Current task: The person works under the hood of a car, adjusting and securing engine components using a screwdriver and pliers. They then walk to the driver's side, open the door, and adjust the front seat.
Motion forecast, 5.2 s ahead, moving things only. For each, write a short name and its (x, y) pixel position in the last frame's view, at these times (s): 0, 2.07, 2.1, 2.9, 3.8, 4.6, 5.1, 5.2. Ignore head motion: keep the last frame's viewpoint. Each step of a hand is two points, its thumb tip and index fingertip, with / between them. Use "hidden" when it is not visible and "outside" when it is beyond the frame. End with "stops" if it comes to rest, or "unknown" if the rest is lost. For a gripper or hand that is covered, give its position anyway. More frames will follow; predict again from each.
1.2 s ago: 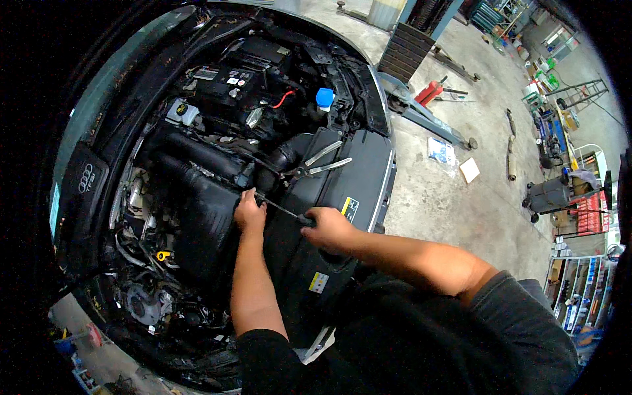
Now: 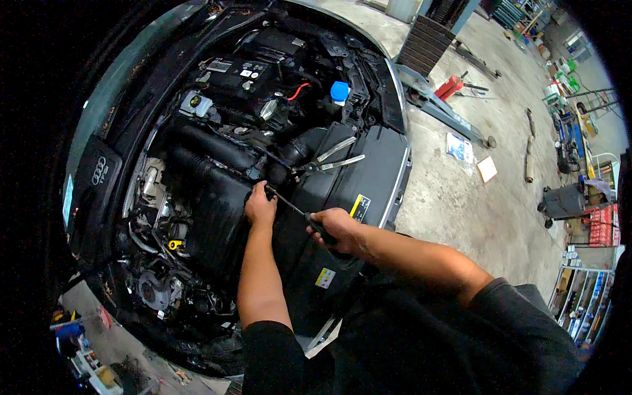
long black-handled screwdriver: (304, 214) (371, 99) (371, 99) hidden hidden hidden hidden hidden
metal hose clamp pliers: (328, 161) (321, 161) (322, 160) (237, 143) (236, 145) (225, 139) (232, 139) (233, 138)
left hand: (272, 197)/(263, 181) (253, 250)/(235, 253) (253, 250)/(235, 252) (247, 154)/(249, 151) (234, 144)/(243, 148) (232, 145)/(238, 141) stops
right hand: (312, 215)/(309, 223) (355, 162)/(344, 155) (355, 163)/(345, 155) (257, 150)/(259, 153) (252, 148)/(260, 147) (249, 140)/(250, 137) (255, 143)/(257, 139) (256, 143)/(257, 138)

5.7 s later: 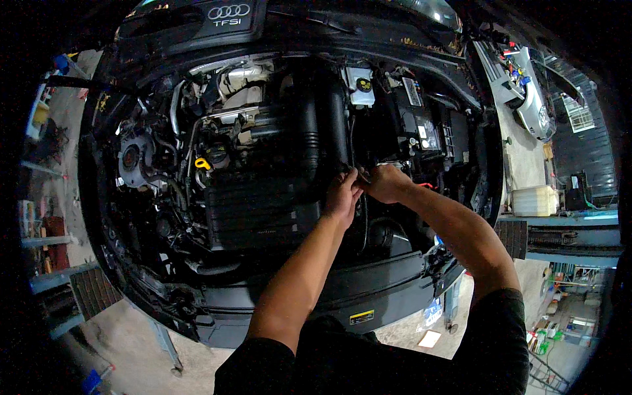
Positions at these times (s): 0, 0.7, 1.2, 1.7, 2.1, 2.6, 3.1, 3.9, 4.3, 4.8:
metal hose clamp pliers: (363, 178) (366, 188) (364, 188) (371, 182) (370, 186) (368, 183) (372, 188) (390, 186) (386, 188) (384, 187)
left hand: (355, 170)/(359, 170) (349, 177)/(358, 179) (351, 177)/(360, 182) (352, 174)/(363, 180) (354, 179)/(360, 182) (356, 180)/(363, 180) (353, 182)/(362, 186) (368, 183)/(378, 180) (357, 176)/(370, 189) (367, 180)/(377, 182)
right hand: (368, 186)/(369, 179) (365, 197)/(377, 192) (360, 200)/(375, 196) (370, 194)/(370, 185) (367, 195)/(376, 188) (375, 195)/(375, 187) (373, 198)/(370, 186) (390, 210)/(384, 194) (375, 198)/(385, 197) (371, 194)/(386, 196)

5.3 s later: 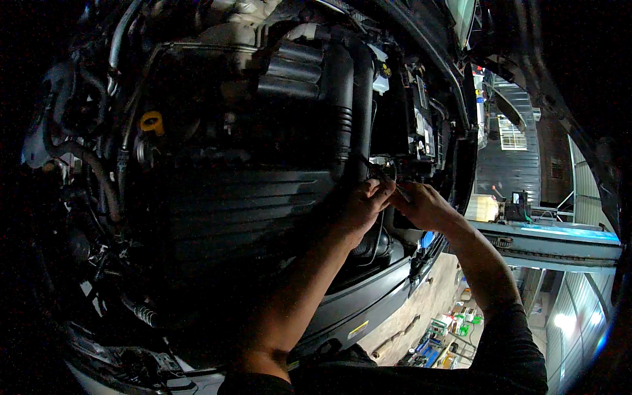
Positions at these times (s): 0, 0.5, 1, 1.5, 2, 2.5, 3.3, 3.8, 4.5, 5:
metal hose clamp pliers: (401, 193) (401, 193) (397, 192) (394, 195) (390, 198) (415, 176) (428, 295) (400, 267) (412, 281) (412, 281)
left hand: (393, 183)/(394, 189) (394, 185)/(396, 187) (391, 184)/(391, 186) (386, 187)/(388, 183) (386, 183)/(388, 184) (387, 197)/(388, 191) (312, 296)/(308, 278) outside (211, 351)/(195, 339) (221, 338)/(197, 317)
right hand: (392, 202)/(392, 193) (393, 203)/(393, 195) (391, 208)/(388, 191) (393, 209)/(386, 181) (395, 217)/(381, 202) (424, 202)/(411, 184) (422, 296)/(426, 290) (392, 274)/(400, 271) (417, 251)/(442, 241) outside

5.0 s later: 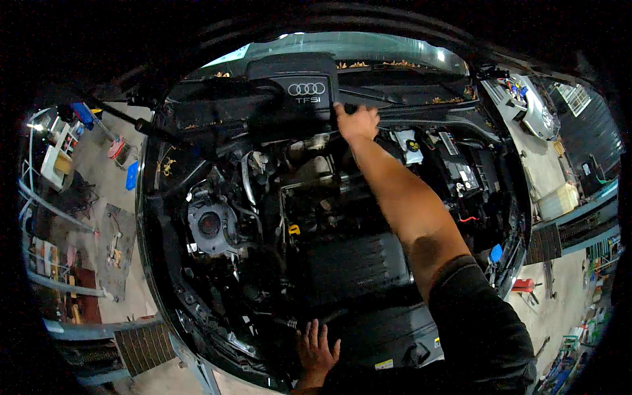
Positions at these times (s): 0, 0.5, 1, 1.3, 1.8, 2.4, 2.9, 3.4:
black Audi TFSI engine cover: (292, 90) (265, 88) (321, 133) (321, 210) (322, 193) (323, 195) (314, 193) (296, 187)
left hand: (339, 339)/(326, 327) (338, 340)/(325, 328) (335, 338)/(319, 321) (234, 244)/(237, 236) (312, 211)/(286, 211) (317, 215)/(294, 207) (308, 213)/(291, 210) (287, 213)/(279, 213)
right hand: (335, 106)/(359, 105) (304, 91)/(305, 89) (376, 146)/(366, 138) (358, 221)/(357, 214) (358, 206)/(358, 200) (423, 262)/(425, 250) (419, 287)/(420, 276) (415, 289)/(417, 278)

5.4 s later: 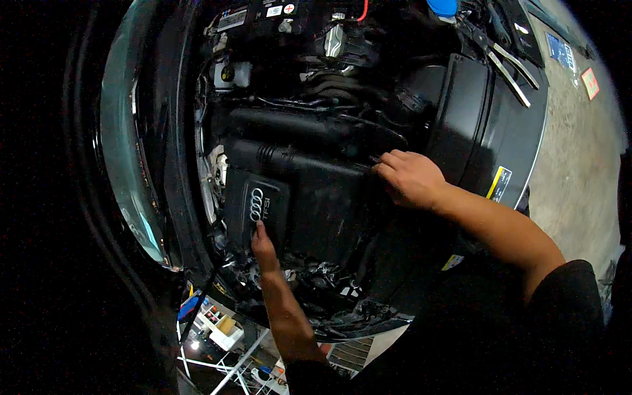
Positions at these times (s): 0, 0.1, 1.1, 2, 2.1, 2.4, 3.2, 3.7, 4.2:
black Audi TFSI engine cover: (250, 207) (249, 207) (251, 205) (262, 200) stops
left hand: (260, 222)/(262, 225) (260, 221)/(260, 224) (260, 217)/(267, 225) (235, 159)/(234, 155) (235, 159)/(234, 155) (236, 160)/(233, 156) (260, 230)/(226, 210) (260, 238)/(225, 217) (260, 234)/(226, 216)
right hand: (395, 183)/(382, 168) (393, 185)/(381, 169) (392, 188)/(383, 173) (405, 170)/(400, 164) (405, 171)/(399, 164) (404, 178)/(397, 169) (287, 244)/(277, 241) (289, 243)/(282, 243) (288, 244)/(282, 242)

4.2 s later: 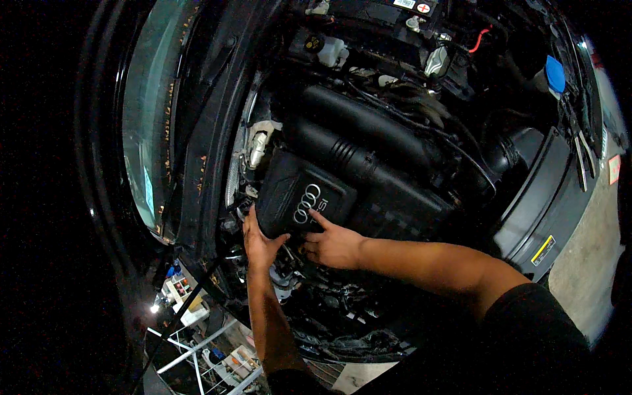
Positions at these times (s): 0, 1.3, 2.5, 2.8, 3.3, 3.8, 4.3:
black Audi TFSI engine cover: (297, 200) (303, 200) (305, 202) (304, 209) (306, 207) (305, 212) (302, 220)
left hand: (286, 235)/(253, 205) (341, 241)/(315, 233) (351, 230)/(320, 225) (352, 230)/(319, 222) (348, 225)/(317, 220) (345, 229)/(321, 221) (346, 230)/(322, 227)
right hand: (322, 257)/(313, 253) (355, 215)/(329, 205) (296, 203)/(266, 182) (295, 204)/(262, 186) (295, 202)/(265, 181) (280, 208)/(266, 185) (275, 213)/(261, 205)

